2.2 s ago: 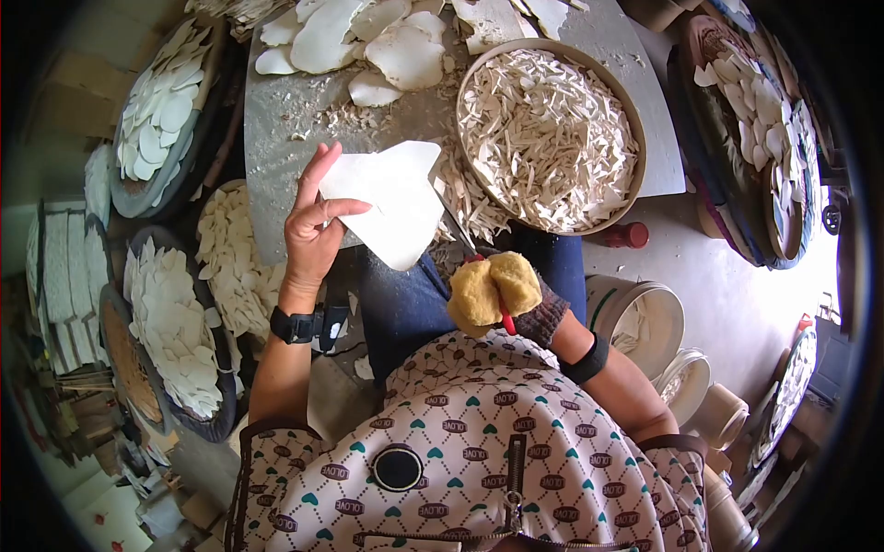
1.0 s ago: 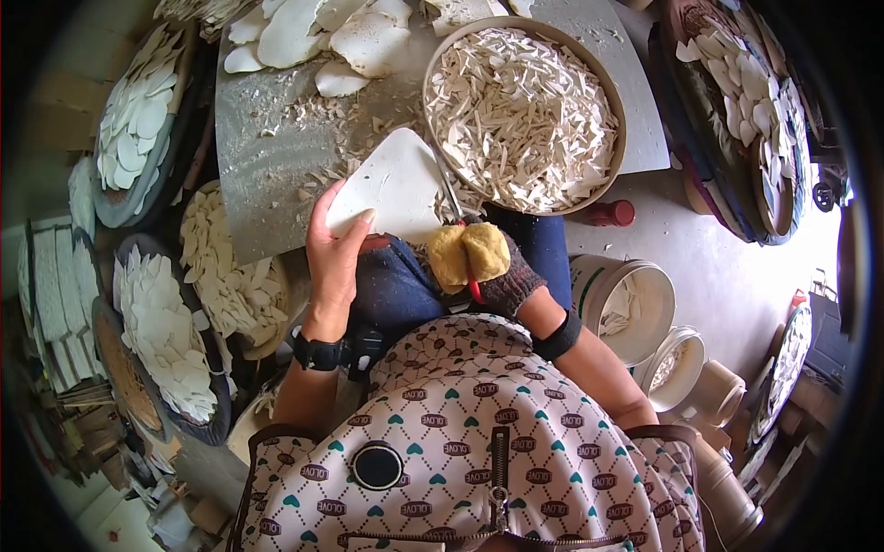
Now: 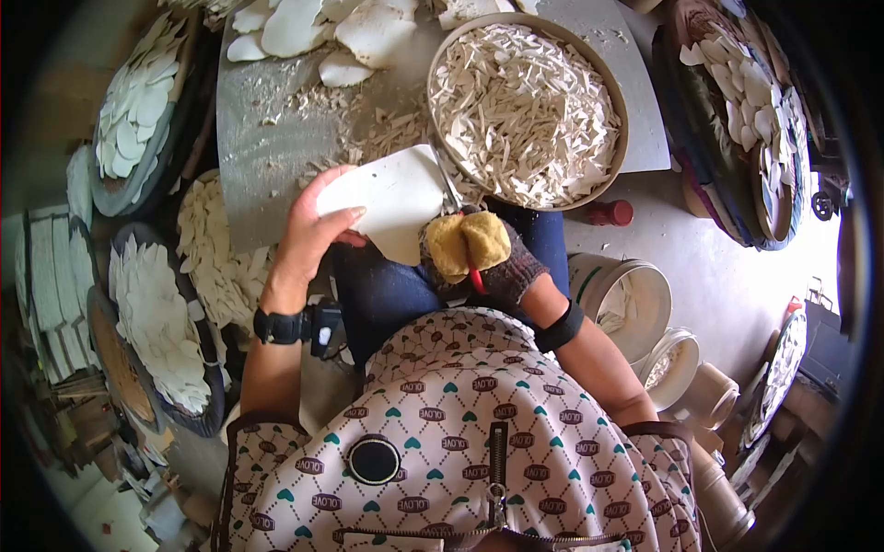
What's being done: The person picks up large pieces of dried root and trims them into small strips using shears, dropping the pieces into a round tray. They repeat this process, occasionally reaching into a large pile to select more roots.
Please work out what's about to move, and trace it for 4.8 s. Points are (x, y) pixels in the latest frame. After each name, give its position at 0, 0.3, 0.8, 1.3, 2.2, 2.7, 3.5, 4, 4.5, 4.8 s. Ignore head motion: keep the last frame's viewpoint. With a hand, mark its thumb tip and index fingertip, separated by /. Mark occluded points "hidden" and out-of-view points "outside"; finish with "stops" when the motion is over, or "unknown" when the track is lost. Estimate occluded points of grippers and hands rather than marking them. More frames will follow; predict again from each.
shears with yellow padded red handles: (460, 213) (457, 220) (462, 219) (450, 223) (440, 241) (451, 247) (457, 239) (470, 222) (430, 221) (431, 219)
large angular white root slice: (388, 200) (363, 197) (369, 163) (372, 178) outside outside hidden hidden hidden hidden
broad brown-edged root slice: (376, 33) (376, 33) (376, 33) (376, 33) (376, 33) (365, 12) (376, 124) (365, 170) (383, 159) (380, 165)
left hand: (360, 212)/(355, 171) (323, 192)/(329, 161) (312, 201)/(321, 169) (330, 184)/(322, 149) (306, 55)/(311, 44) (325, 32)/(324, 27) (348, 151)/(340, 120) (344, 163)/(347, 144) (367, 174)/(343, 146) (368, 171)/(347, 144)
right hand: (448, 270)/(447, 238) (454, 285)/(453, 252) (475, 239)/(458, 231) (466, 250)/(449, 239) (449, 260)/(440, 260) (454, 273)/(448, 262) (480, 253)/(460, 255) (467, 254)/(457, 244) (450, 228)/(430, 226) (438, 239)/(421, 236)

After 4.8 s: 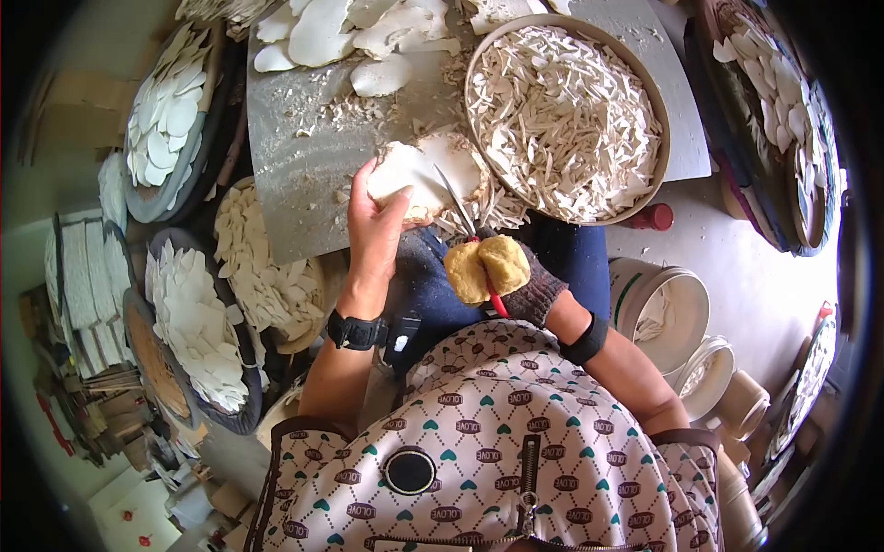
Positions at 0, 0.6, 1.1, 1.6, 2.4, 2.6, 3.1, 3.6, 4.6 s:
shears with yellow padded red handles: (474, 237) (471, 227) (466, 218) (460, 207) (458, 235) stops
broad brown-edged root slice: (420, 179) (419, 168) (415, 176) (403, 181) (390, 190) (389, 185) (397, 180) (411, 185) (411, 197)
left hand: (408, 189)/(386, 160) (408, 180)/(384, 147) (411, 185)/(390, 152) (402, 192)/(384, 151) (385, 203)/(363, 173) (386, 198)/(363, 167) (394, 194)/(373, 158) (402, 197)/(385, 163) (402, 197)/(386, 166)
right hand: (481, 258)/(464, 255) (470, 263)/(455, 248) (460, 250)/(451, 247) (456, 250)/(448, 234) (451, 281)/(444, 268) (459, 272)/(443, 264) (456, 285)/(443, 262) (466, 261)/(452, 254) (460, 280)/(447, 265)

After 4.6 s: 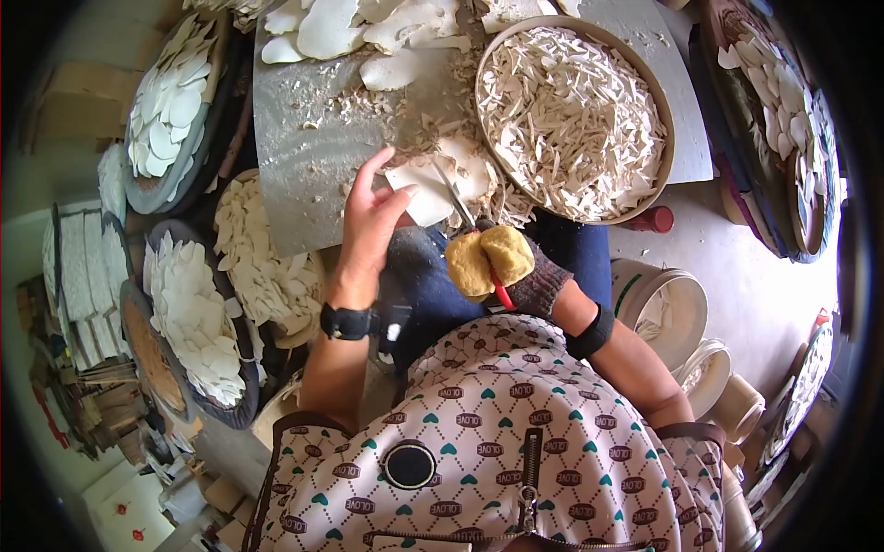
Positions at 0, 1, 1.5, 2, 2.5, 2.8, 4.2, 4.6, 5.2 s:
shears with yellow padded red handles: (472, 229) (429, 219) (435, 224) (431, 247) (436, 272) (445, 283) (470, 311) (455, 314) (459, 297)
broad brown-edged root slice: (420, 190) (385, 194) (386, 205) (366, 210) (351, 239) hidden hidden hidden hidden
brown-rimmed root offcut: (468, 167) (468, 167) (468, 167) (468, 167) (468, 167) (468, 167) (404, 180) hidden hidden
left hand: (411, 190)/(396, 160) (379, 195)/(376, 173) (381, 200)/(386, 186) (369, 213)/(351, 189) (348, 239)/(339, 214) (225, 275)/(217, 271) (410, 176)/(396, 160) (304, 366)/(294, 357) (344, 147)/(337, 128)
right hand: (467, 275)/(454, 259) (435, 264)/(423, 248) (429, 278)/(416, 253) (436, 287)/(421, 272) (444, 284)/(437, 293) (459, 313)/(454, 303) (478, 347)/(465, 314) (466, 346)/(452, 324) (469, 302)/(455, 305)

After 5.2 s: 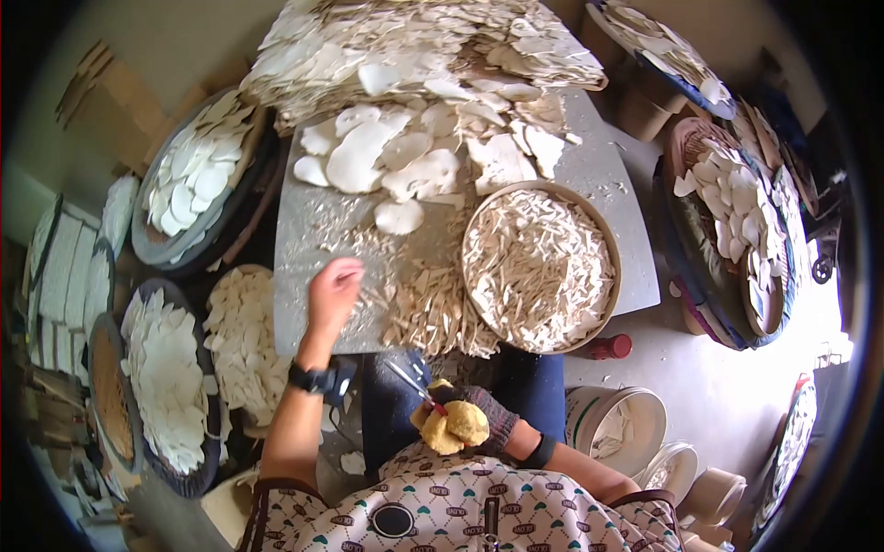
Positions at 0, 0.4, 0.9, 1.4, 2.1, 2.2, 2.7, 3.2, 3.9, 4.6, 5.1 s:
shears with yellow padded red handles: (434, 404) (458, 384) (469, 358) (463, 354) (470, 358) (471, 359) (476, 356) (470, 358) (463, 361) (466, 356) (471, 360)
small oval white root slice: (399, 217) (400, 211) (410, 308) (422, 317) (431, 326) (429, 325) (428, 321) (419, 322) (416, 314) (426, 325) (428, 337)
left hand: (359, 276)/(356, 260) (385, 224)/(381, 215) (404, 309)/(397, 286) (416, 320)/(402, 301) (436, 329)/(422, 295) (433, 329)/(421, 292) (423, 325)/(412, 299) (417, 321)/(398, 305) (419, 318)/(400, 293) (428, 327)/(420, 300) (430, 337)/(429, 311)
right hand: (441, 408)/(430, 410) (463, 377)/(459, 389) (475, 374)/(462, 373) (455, 380)/(447, 370) (455, 393)/(455, 375) (454, 397)/(455, 378) (461, 388)/(459, 374) (458, 392)/(457, 378) (451, 391)/(446, 383) (452, 396)/(450, 376) (465, 380)/(458, 375)

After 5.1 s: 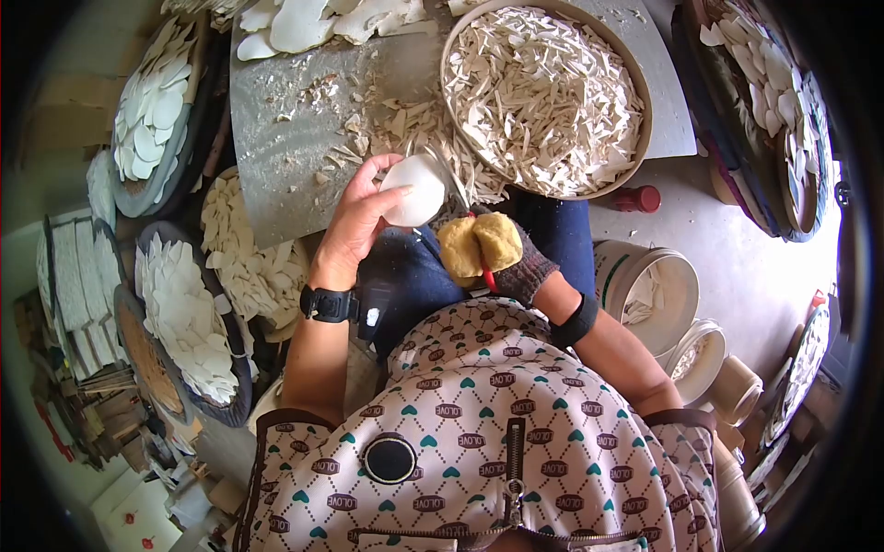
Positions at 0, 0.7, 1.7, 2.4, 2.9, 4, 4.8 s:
shears with yellow padded red handles: (470, 213) (465, 215) (491, 220) (531, 238) (532, 270) (481, 246) (461, 228)
small oval white root slice: (413, 190) (394, 175) (404, 176) (491, 195) (817, 220) hidden hidden
irregular root slice with brown bark: (380, 15) (380, 15) (380, 15) (380, 15) (380, 15) (389, 5) (374, 131)
left hand: (409, 189)/(408, 157) (392, 181)/(375, 155) (369, 202)/(378, 179) (482, 184)/(486, 155) (805, 240)/(812, 183) (355, 38)/(354, 19) (317, 129)/(320, 121)
right hand: (464, 240)/(456, 235) (452, 262)/(450, 245) (480, 272)/(471, 252) (525, 276)/(510, 263) (524, 296)/(515, 310) (487, 279)/(482, 265) (476, 227)/(462, 240)

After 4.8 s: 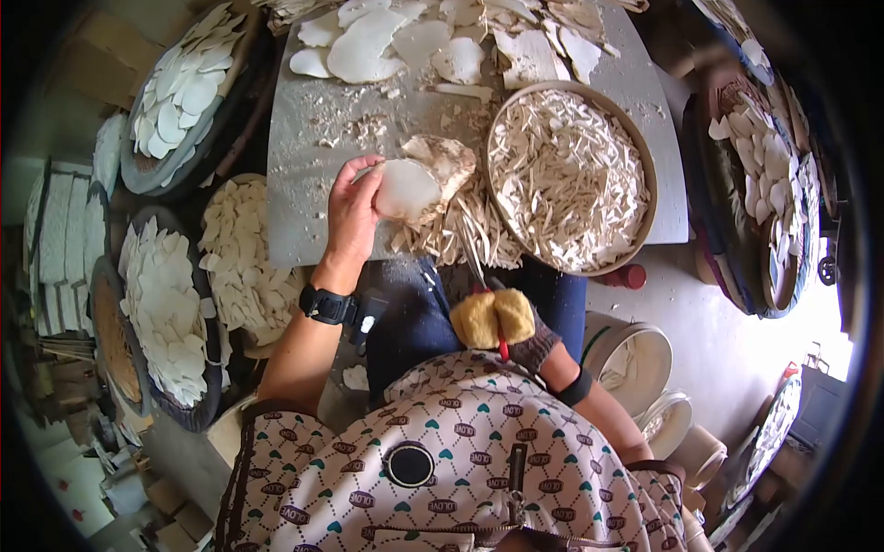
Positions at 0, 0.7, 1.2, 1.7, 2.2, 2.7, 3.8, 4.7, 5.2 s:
shears with yellow padded red handles: (483, 287) (479, 274) (471, 267) (465, 254) (476, 259) (473, 269) (474, 270) (469, 276) (462, 265)
irregular root slice with brown bark: (421, 182) (453, 209) (439, 207) (428, 217) (432, 223) (427, 215) (430, 214) (430, 226) (434, 231)
left hand: (377, 169)/(380, 161) (432, 210)/(437, 200) (423, 213)/(411, 182) (426, 213)/(421, 184) (427, 225)/(420, 190) (421, 218)/(418, 189) (425, 218)/(417, 191) (426, 224)/(414, 197) (430, 228)/(423, 201)
right hand: (497, 288)/(483, 297) (491, 286)/(470, 285) (455, 320)/(451, 292) (450, 305)/(449, 280) (457, 303)/(451, 283) (462, 307)/(455, 299) (467, 307)/(454, 295) (475, 295)/(461, 288) (453, 307)/(445, 296)

